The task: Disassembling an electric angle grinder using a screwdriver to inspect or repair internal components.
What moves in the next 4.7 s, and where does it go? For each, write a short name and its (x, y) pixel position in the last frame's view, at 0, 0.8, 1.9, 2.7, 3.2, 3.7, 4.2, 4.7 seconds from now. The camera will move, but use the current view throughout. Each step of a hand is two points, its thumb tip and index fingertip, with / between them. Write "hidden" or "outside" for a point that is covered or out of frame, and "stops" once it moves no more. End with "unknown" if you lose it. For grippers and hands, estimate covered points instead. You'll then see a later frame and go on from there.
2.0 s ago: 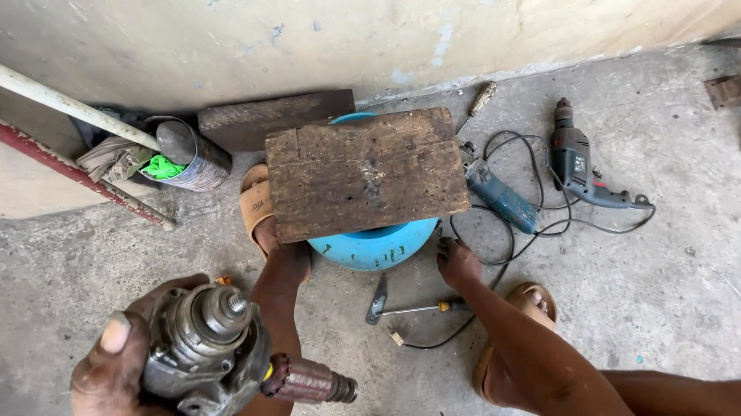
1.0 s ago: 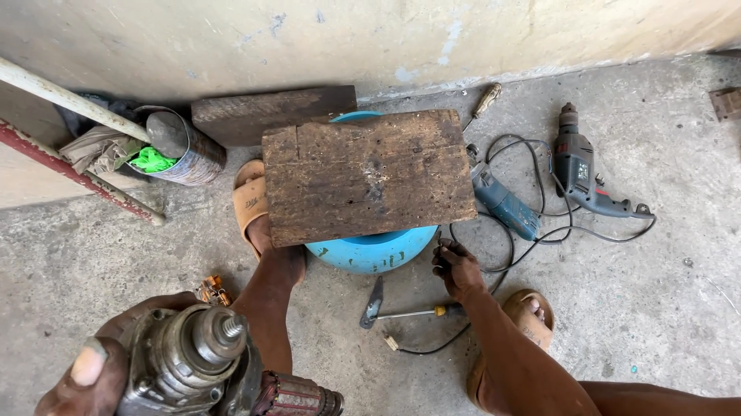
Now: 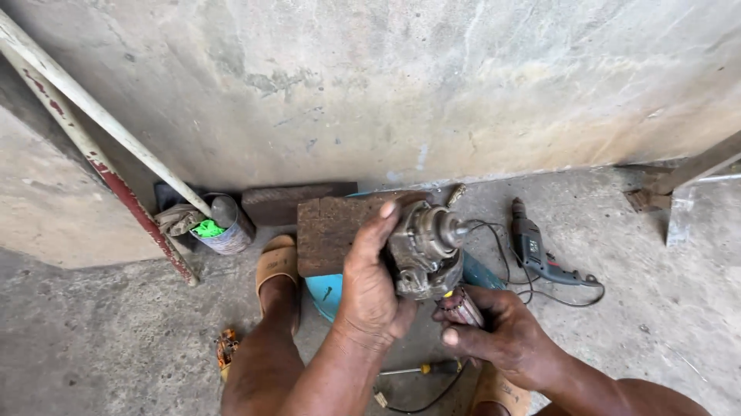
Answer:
grinder gear head with armature: (431, 263) (390, 307) (402, 330) (404, 322) (403, 319) (406, 317) (404, 313) (366, 307)
small metal screw: hidden (494, 269) (429, 313) (431, 311) hidden hidden hidden hidden
left hand: (388, 209)/(415, 209) (347, 286)/(407, 272) (362, 307)/(424, 300) (374, 303)/(411, 273) (381, 309)/(405, 275) (388, 305)/(403, 282) (394, 301)/(406, 280) (331, 280)/(367, 269)
right hand: (443, 337)/(435, 319) (492, 288)/(476, 262) (447, 330)/(441, 317) (435, 321)/(433, 312) (434, 316)/(436, 295) (436, 311)/(439, 292) (434, 300)/(435, 291) (433, 285)/(431, 278)

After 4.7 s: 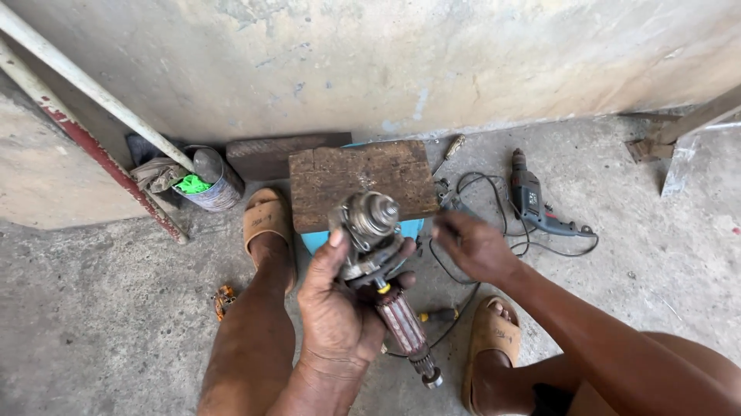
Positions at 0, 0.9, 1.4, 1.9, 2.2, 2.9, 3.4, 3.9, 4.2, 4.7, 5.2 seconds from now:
grinder gear head with armature: (374, 263) (337, 239) (319, 236) (324, 244) (372, 263) (355, 263) (375, 276) (390, 279) (396, 280) (395, 271) (396, 271)
yellow and black screwdriver: (424, 317) (436, 320) (539, 159) (617, 151) (637, 192) (600, 188) (605, 198) (481, 245) (490, 240) (493, 239) (487, 243)
left hand: (336, 236)/(374, 224) (310, 229)/(343, 216) (277, 225)/(285, 201) (255, 254)/(305, 175) (321, 268)/(368, 226) (304, 279)/(358, 229) (350, 302)/(363, 206) (370, 304)/(371, 208) (376, 304)/(377, 206) (367, 288)/(376, 204) (371, 284)/(381, 208)
right hand: (439, 240)/(436, 232) (454, 323)/(449, 318) (567, 166)/(570, 144) (691, 152)/(706, 126) (664, 199)/(700, 159) (645, 180)/(665, 158) (691, 168)/(684, 163) (431, 257)/(433, 255) (433, 252)/(438, 256) (429, 245)/(434, 252) (429, 247)/(437, 251)

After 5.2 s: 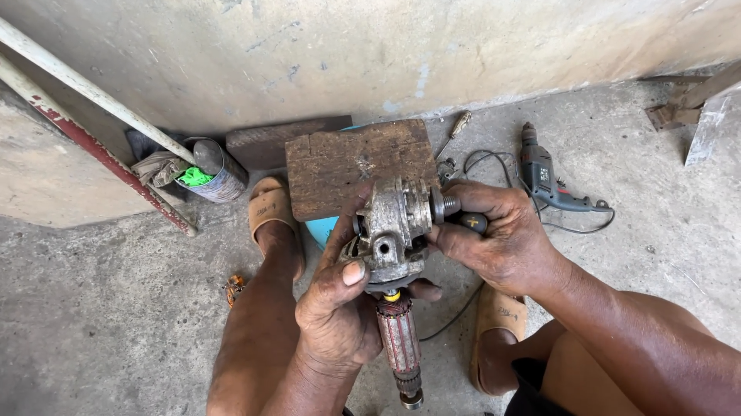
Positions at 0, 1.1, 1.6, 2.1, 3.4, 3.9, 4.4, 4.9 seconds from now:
grinder gear head with armature: (390, 257) hidden hidden (307, 217) (264, 218) (275, 227) (364, 234) (374, 272)
yellow and black screwdriver: (471, 224) hidden hidden (473, 231) hidden (690, 82) (463, 249) (464, 278)
right hand: (426, 229)/(435, 234) (427, 254)/(431, 253) (426, 239)/(434, 246) (450, 200)/(456, 196) unknown

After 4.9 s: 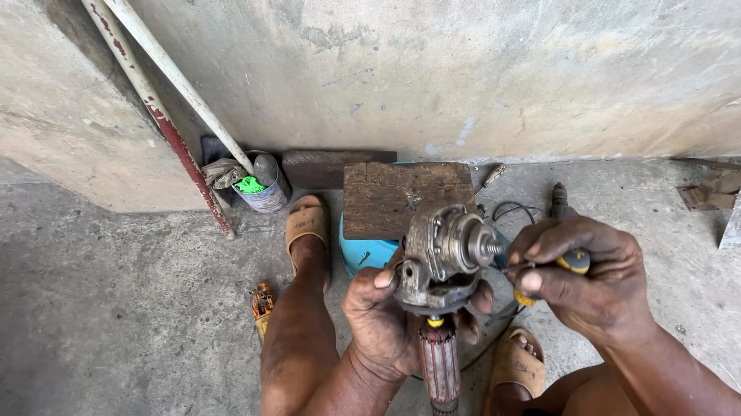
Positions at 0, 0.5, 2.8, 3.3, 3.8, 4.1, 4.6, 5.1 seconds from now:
grinder gear head with armature: (437, 283) (437, 296) hidden (372, 230) (409, 278) (418, 289) (438, 304) (442, 313)
yellow and black screwdriver: (526, 296) (513, 317) hidden (481, 292) (560, 319) (522, 336) (522, 337) (514, 342)
small metal screw: (516, 267) (502, 292) hidden hidden hidden hidden hidden hidden
small metal screw: hidden hidden hidden hidden (542, 275) (514, 305) (506, 304) (503, 311)
left hand: (391, 279)/(468, 256) (391, 290)/(469, 228) unknown
right hand: (528, 285)/(542, 262) (507, 309)/(517, 284) (445, 283)/(452, 287) (470, 251)/(472, 250) (558, 283)/(555, 266) (534, 319)/(532, 300) (524, 319)/(523, 309) (516, 320)/(514, 303)

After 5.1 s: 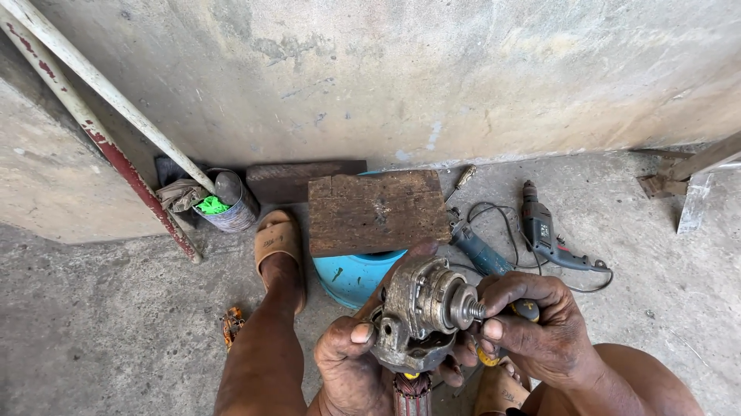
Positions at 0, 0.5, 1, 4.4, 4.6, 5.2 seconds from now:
grinder gear head with armature: (417, 329) (416, 326) (388, 294) (344, 251) (354, 257) (387, 294)
yellow and black screwdriver: (491, 354) (496, 351) (533, 271) (457, 316) stops
small metal screw: hidden hidden hidden hidden (458, 202) (461, 274)
left hand: (373, 331)/(427, 251) (371, 327)/(440, 273) (346, 296)/(394, 256) (315, 246)/(361, 240) (316, 262)/(347, 230) (346, 295)/(394, 252)
right hand: (491, 330)/(488, 313) (484, 334)/(482, 313) (490, 269)/(496, 262) (441, 267)/(439, 264) (465, 210)/(464, 205) (472, 287)/(481, 239)

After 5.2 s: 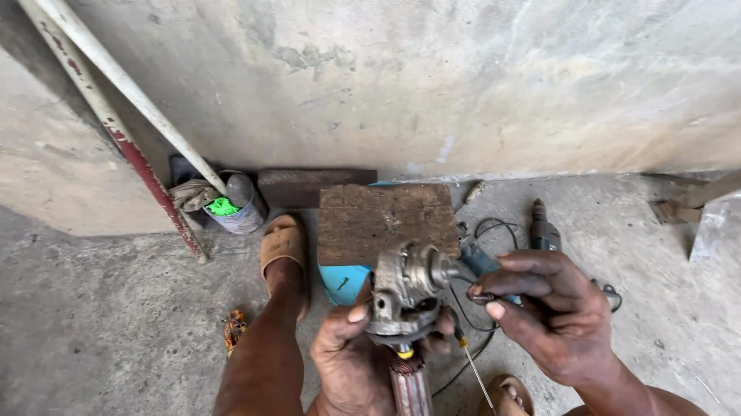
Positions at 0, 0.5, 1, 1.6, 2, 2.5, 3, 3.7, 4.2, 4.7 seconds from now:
grinder gear head with armature: (405, 312) (418, 328) (422, 331) (417, 330) (424, 327) (418, 319) (367, 294) (368, 281) (361, 312) (381, 321)
yellow and black screwdriver: (463, 342) (463, 342) (463, 342) (463, 342) (463, 342) (463, 342) (461, 336) (487, 324) (591, 221) (656, 272)
small metal screw: (480, 297) (473, 314) hidden hidden hidden hidden hidden hidden hidden hidden
left hand: (365, 311)/(413, 270) (373, 328)/(432, 288) (379, 334)/(421, 254) (374, 326)/(419, 259) (388, 332)/(420, 254) (383, 322)/(430, 281) (321, 291)/(367, 261) (330, 285)/(379, 258) (303, 313)/(380, 277) (324, 322)/(410, 281)
right hand: (490, 310)/(502, 263) (489, 323)/(484, 311) (467, 322)/(468, 308) (467, 323)/(456, 315) (471, 319)/(473, 305) (469, 302)/(468, 307) (450, 348)/(462, 337) (480, 326)/(483, 329) (634, 240)/(616, 205) (717, 269)/(701, 242)

